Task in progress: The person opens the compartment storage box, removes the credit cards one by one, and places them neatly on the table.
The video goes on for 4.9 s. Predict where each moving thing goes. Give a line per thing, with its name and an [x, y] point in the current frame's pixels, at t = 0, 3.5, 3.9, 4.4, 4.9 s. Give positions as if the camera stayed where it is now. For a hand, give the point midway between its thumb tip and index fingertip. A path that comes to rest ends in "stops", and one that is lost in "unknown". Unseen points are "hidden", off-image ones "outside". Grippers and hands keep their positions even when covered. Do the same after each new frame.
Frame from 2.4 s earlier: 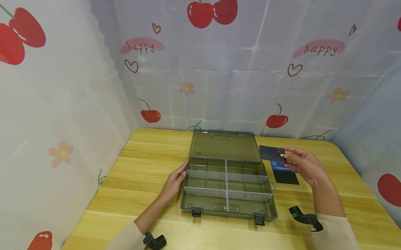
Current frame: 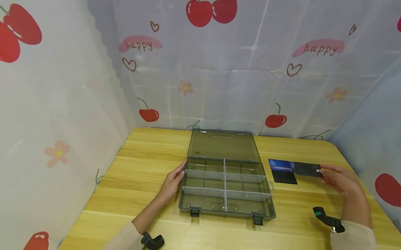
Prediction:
black credit card: [308, 169] [308, 181] stops
right hand: [320, 169] [324, 176] [326, 170] [320, 162] [312, 155]

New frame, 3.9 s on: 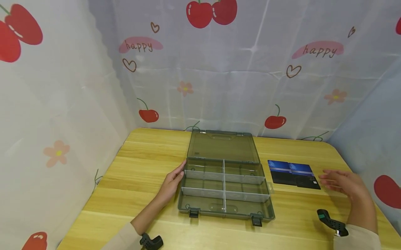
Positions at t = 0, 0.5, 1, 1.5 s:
right hand: [326, 172] [319, 163] [312, 156] [297, 153]

